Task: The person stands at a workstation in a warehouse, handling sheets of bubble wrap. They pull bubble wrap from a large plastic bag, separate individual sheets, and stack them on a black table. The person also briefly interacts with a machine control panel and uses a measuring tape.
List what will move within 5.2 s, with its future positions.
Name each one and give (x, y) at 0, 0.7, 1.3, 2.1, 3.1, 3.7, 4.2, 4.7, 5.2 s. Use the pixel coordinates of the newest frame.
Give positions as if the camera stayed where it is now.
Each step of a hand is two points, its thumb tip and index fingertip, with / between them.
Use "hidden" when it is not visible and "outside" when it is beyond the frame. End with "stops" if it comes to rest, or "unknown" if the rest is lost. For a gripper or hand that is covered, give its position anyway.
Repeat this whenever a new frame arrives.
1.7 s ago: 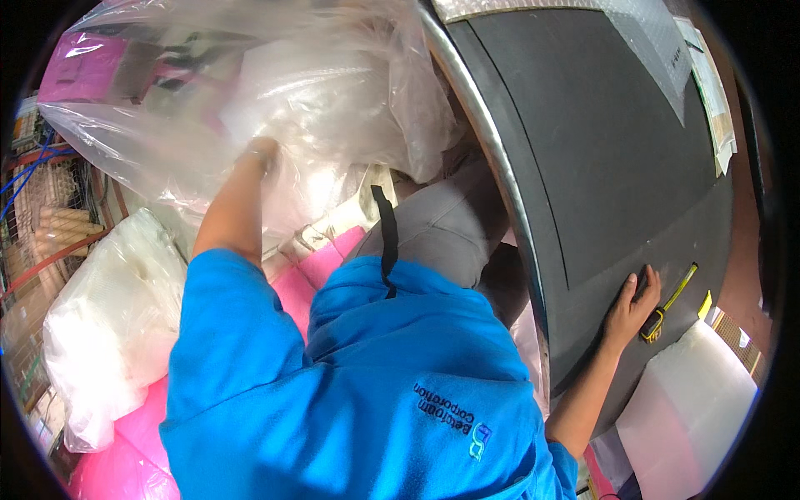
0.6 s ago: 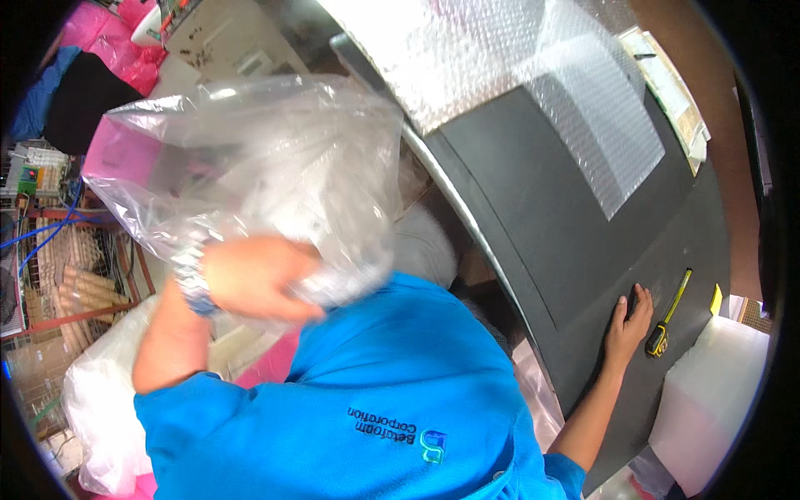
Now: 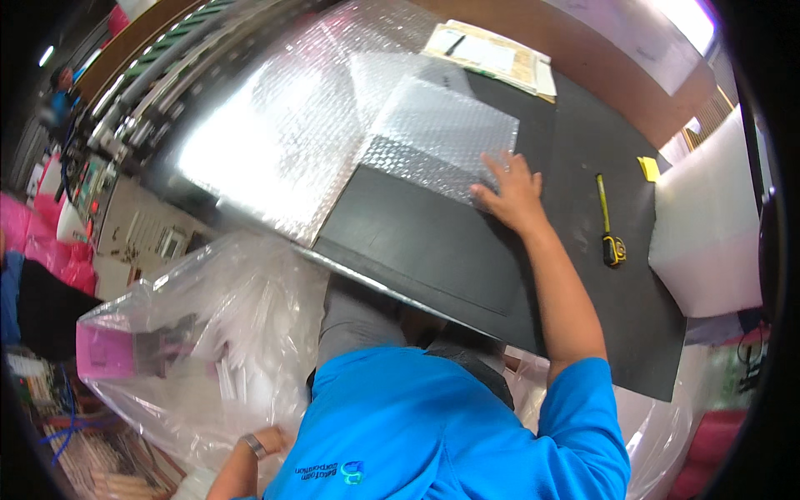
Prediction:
stack of clear bubble wrap pouches: (440, 141) (475, 157) (500, 176) (488, 200) (549, 176) (495, 185) (490, 110) (620, 167) (585, 147)
bubble wrap pouch with black marks: (402, 81) (402, 81) (390, 113) (250, 365) hidden hidden hidden hidden hidden
left hand: (292, 417)/(293, 404) (379, 135)/(374, 116) (352, 148)/(346, 137) (314, 373)/(314, 370) (426, 178)/(413, 153) (411, 174)/(372, 153) (442, 164)/(425, 136) (499, 161)/(462, 101) (491, 168)/(477, 137)
right hand: (478, 189)/(488, 159) (509, 193)/(517, 172) (535, 179)/(554, 167) (544, 176)/(559, 165) (587, 207)/(591, 213) (536, 208)/(543, 189) (576, 200)/(559, 183) (602, 208)/(610, 194) (573, 200)/(575, 189)

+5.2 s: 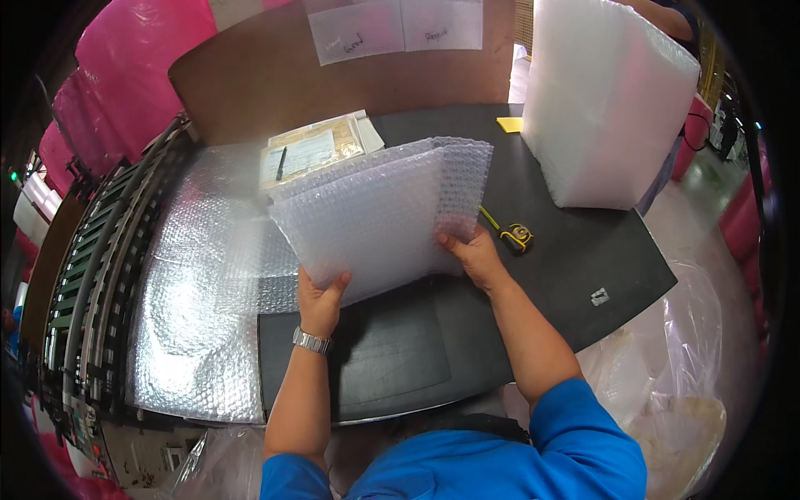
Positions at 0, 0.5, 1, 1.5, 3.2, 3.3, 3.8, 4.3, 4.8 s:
stack of clear bubble wrap pouches: (381, 219) (362, 209) (415, 238) (413, 237) (398, 210) (409, 214) (506, 230) (614, 390) (612, 384)
left hand: (349, 273)/(324, 252) (338, 269)/(313, 257) (359, 285)/(351, 274) (358, 285)/(354, 275) (370, 280)/(355, 254) (380, 285)/(366, 257) (353, 267)/(354, 245) (350, 261)/(349, 245) (357, 270)/(355, 254)
right hand: (439, 237)/(438, 223) (454, 222)/(461, 202) (492, 222)/(498, 201) (492, 221)/(496, 209) (462, 269)/(459, 250) (472, 280)/(470, 257) (575, 266)/(574, 251) (609, 410)/(617, 410) (649, 324)/(670, 322)

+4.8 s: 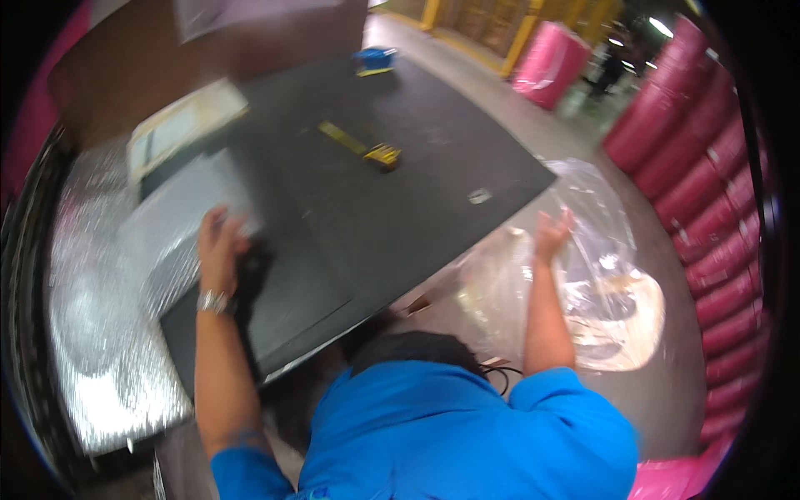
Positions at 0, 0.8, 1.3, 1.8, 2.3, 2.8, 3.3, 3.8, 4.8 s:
stack of clear bubble wrap pouches: (181, 225) (181, 225) (181, 225) (181, 225) (181, 225) (181, 225) (181, 225) (199, 229) (255, 186)
left hand: (231, 219)/(226, 206) (217, 225)/(217, 215) (218, 230)/(217, 219) (240, 219)/(239, 206) (108, 261)/(103, 253) (84, 283)/(80, 277) (88, 294)/(72, 289) (175, 262)/(151, 248) (181, 262)/(105, 262)
right hand: (540, 215)/(562, 210) (260, 196)/(267, 170) (259, 201)/(263, 179) (277, 175)/(281, 162) (225, 184)/(243, 165) (229, 170)/(236, 174) (235, 174)/(228, 184) (225, 190)/(231, 181) (309, 200)/(300, 149)

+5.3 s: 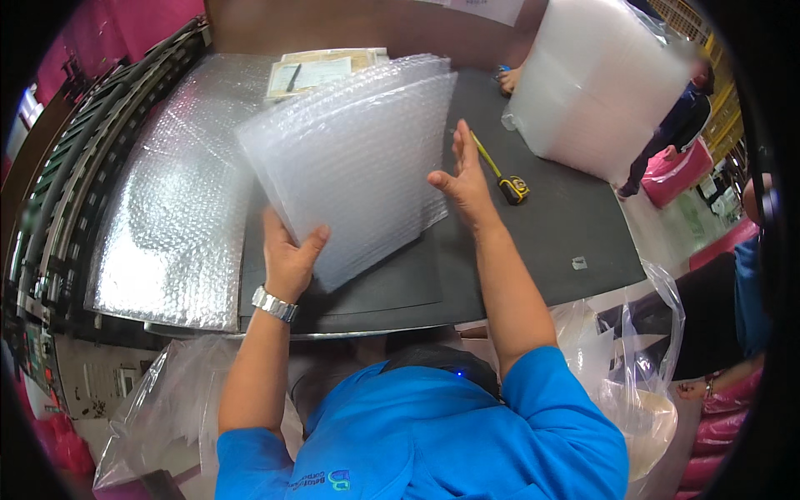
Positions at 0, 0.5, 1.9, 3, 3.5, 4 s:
stack of clear bubble wrap pouches: (350, 162) (394, 165) (319, 172) (360, 214) (338, 222) (343, 217)
clear bubble wrap pouch: hidden hidden hidden outside (236, 455) hidden
left hand: (329, 226)/(298, 198) (348, 234)/(317, 201) (269, 261)/(245, 239) (162, 467)/(165, 453) (290, 463)/(282, 458) (297, 286)/(256, 254)
right hand: (430, 175)/(463, 126) (434, 166)/(432, 135) (445, 146)/(419, 111) (412, 171)/(403, 160) (398, 179)/(394, 168) (420, 192)/(411, 173)

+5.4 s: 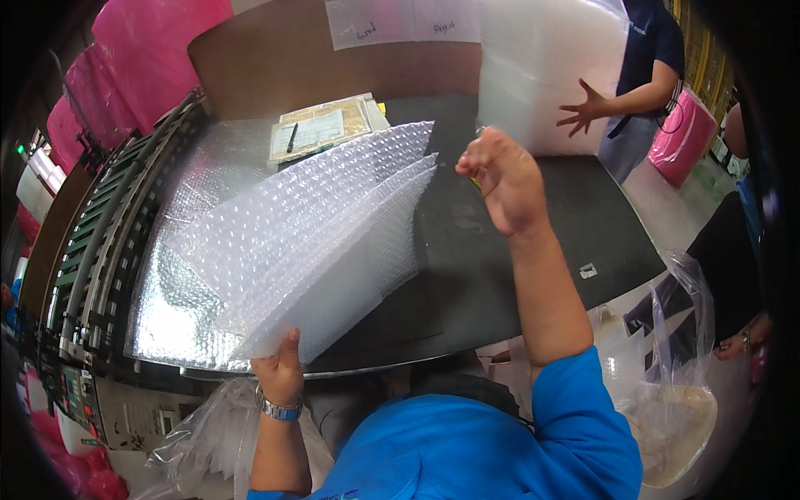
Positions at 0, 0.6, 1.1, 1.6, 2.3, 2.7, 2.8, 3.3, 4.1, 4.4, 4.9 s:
stack of clear bubble wrap pouches: (325, 244) (346, 219) (224, 229) (283, 240) (372, 256) (660, 208) (692, 276) (613, 364) hidden hidden (564, 202)
stack of clear bubble wrap pouches: hidden hidden (321, 216) (321, 216) (321, 216) (321, 216) (321, 216) (321, 216) (321, 216) (310, 225) (313, 234)
left hand: (291, 329)/(286, 319) (306, 317)/(298, 301) (217, 286)/(236, 266) unknown
right hand: (486, 135)/(475, 149) (539, 126)/(530, 134) (463, 197)/(455, 201) (413, 232)/(402, 236) (432, 289)/(421, 251) (670, 302)/(659, 280) (678, 332)/(671, 319) (619, 384)/(626, 410) (378, 176)/(393, 173) (361, 180)/(372, 185) (369, 189)/(372, 193)

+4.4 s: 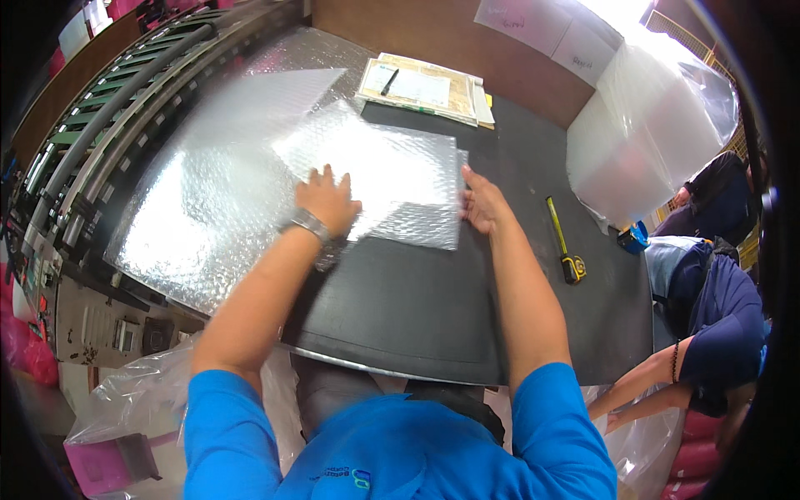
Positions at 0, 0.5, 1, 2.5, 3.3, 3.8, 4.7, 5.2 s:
stack of clear bubble wrap pouches: (388, 185) (389, 197) (437, 148) (472, 186) (478, 191) (474, 186) (272, 134) (287, 181)
left hand: (355, 199)/(345, 172) (340, 161)/(319, 139) (375, 159)/(320, 112) (415, 230)/(409, 180) (416, 237)/(410, 199) (419, 223)/(410, 192) (213, 249)/(181, 230) (212, 281)/(180, 267)
right hand: (463, 168)/(461, 174) (470, 182)/(461, 183) (484, 207)/(503, 165) (553, 233)/(551, 195) (532, 248)/(551, 203) (507, 237)/(519, 210) (456, 257)/(459, 230) (487, 245)/(481, 226)

